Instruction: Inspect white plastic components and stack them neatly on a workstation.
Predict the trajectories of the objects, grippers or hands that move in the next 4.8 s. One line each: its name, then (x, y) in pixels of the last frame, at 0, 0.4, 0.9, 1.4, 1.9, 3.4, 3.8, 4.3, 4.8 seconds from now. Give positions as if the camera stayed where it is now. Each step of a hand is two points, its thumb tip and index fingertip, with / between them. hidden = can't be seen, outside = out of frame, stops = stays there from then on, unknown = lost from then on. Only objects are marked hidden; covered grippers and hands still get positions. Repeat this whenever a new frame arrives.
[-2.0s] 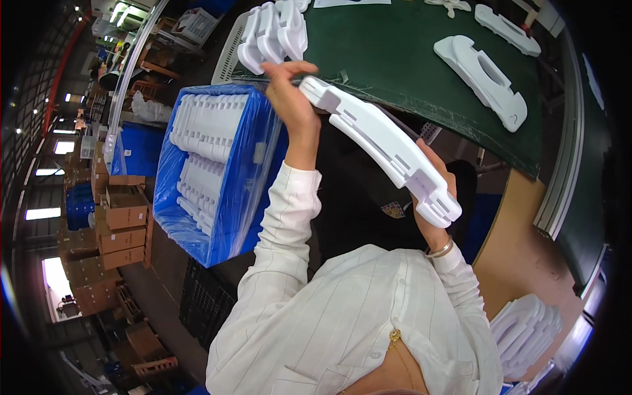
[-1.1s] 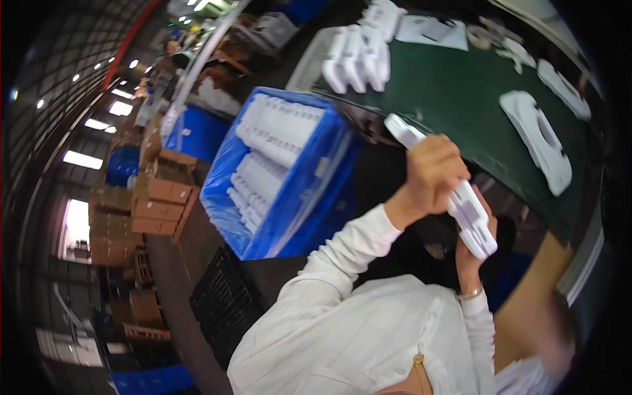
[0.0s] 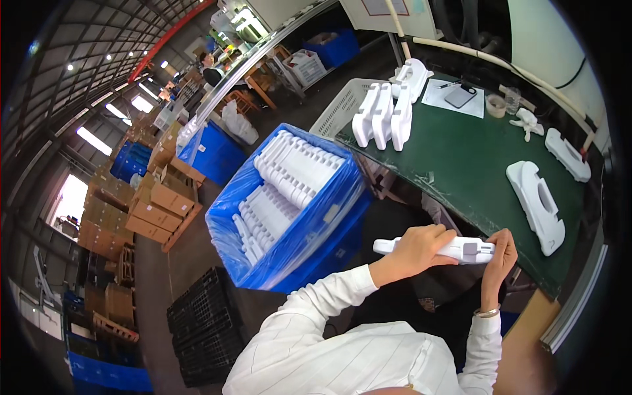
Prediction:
white plastic handle component: (436, 249) (447, 244) (441, 237) (440, 229) (448, 218) hidden hidden hidden hidden
left hand: (453, 261)/(453, 234) (463, 252)/(455, 229) (463, 244)/(453, 226) (469, 238)/(459, 217) (465, 216)/(452, 203) (533, 298)/(528, 312) (513, 307)/(507, 316) (505, 247)/(502, 255) (511, 209)/(511, 200)
right hand: (507, 232)/(491, 245) (522, 212)/(500, 230) (501, 207)/(493, 215) (523, 194)/(496, 211) (523, 190)/(497, 184) unknown

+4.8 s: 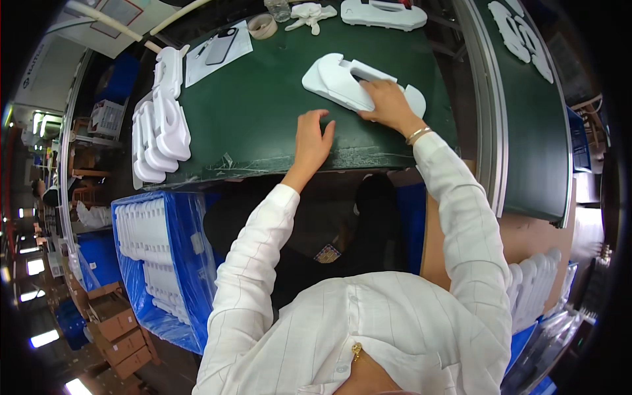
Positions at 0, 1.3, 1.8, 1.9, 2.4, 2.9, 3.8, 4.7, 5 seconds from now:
white plastic handle component: (361, 87) (294, 193) (299, 206) (298, 204) (297, 212) (294, 204) (258, 164) (246, 204) (251, 208)
left hand: (333, 124)/(327, 114) (239, 188)/(282, 160) (248, 201)/(288, 173) (248, 199)/(287, 171) (243, 202)/(283, 174) (256, 202)/(275, 173) (224, 194)/(251, 168) (164, 210)/(178, 182) (160, 210)/(173, 189)
right hand: (365, 107)/(365, 79) (283, 192)/(305, 141) (282, 207)/(303, 157) (282, 205)/(303, 156) (279, 209)/(299, 160) (284, 205)/(289, 164) (306, 218)/(311, 192) (301, 243)/(305, 229) (305, 244)/(311, 232)

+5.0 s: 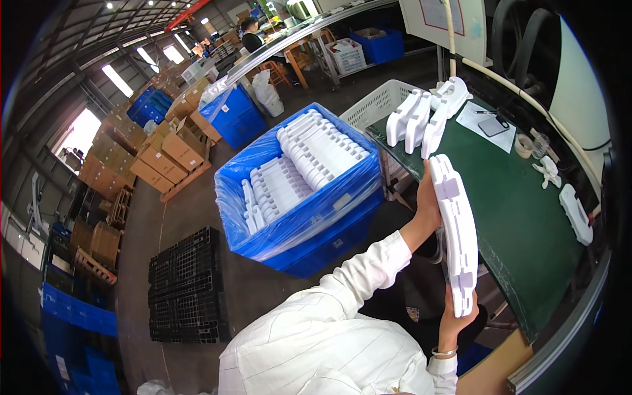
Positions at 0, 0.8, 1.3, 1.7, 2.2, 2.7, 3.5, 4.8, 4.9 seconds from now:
white plastic handle component: (457, 232) (449, 233) (446, 229) (445, 237) (458, 237) (462, 241) (469, 226) (498, 213) (498, 213)
left hand: (419, 160)/(444, 165) (415, 135)/(441, 162) (413, 126)/(435, 159) (402, 137)/(428, 171) (464, 183)/(463, 187) (475, 206)/(462, 204) (502, 234)/(483, 225) (528, 253)/(533, 221) (530, 251)/(533, 220)
right hand: (450, 286)/(460, 284) (452, 286)/(464, 275) (450, 281)/(463, 266) (453, 285)/(464, 269) (455, 284)/(469, 272) (463, 290)/(474, 280) (471, 277)/(486, 256) (567, 230)/(547, 233) (570, 230)/(548, 231)

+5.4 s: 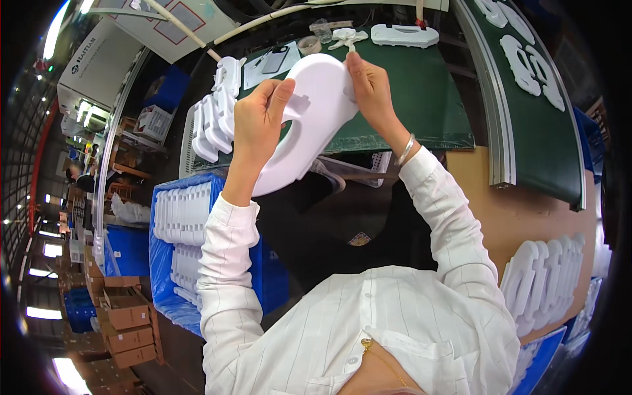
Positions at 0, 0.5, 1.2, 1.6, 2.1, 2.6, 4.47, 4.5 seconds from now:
white plastic handle component: (301, 120) (286, 120) (279, 102) (307, 91) (232, 116) (242, 114) hidden hidden
stool with woven seat: (359, 239) (359, 239) (359, 239) (359, 239) (359, 239) (359, 239) (359, 281) (360, 281)
left hand: (293, 83)/(289, 94) (324, 120)/(302, 96) (270, 110)/(259, 97) (299, 137)/(271, 116) (245, 126)/(237, 120) (247, 123)/(238, 109) (375, 143)/(387, 128) (376, 143)/(388, 128)
right hand: (364, 53)/(341, 74) (329, 116)/(328, 89) (323, 164)/(324, 132) (334, 98)/(327, 105) (330, 150)/(329, 154) (414, 152)/(412, 155) (359, 301)/(349, 326) (361, 301)/(352, 325)

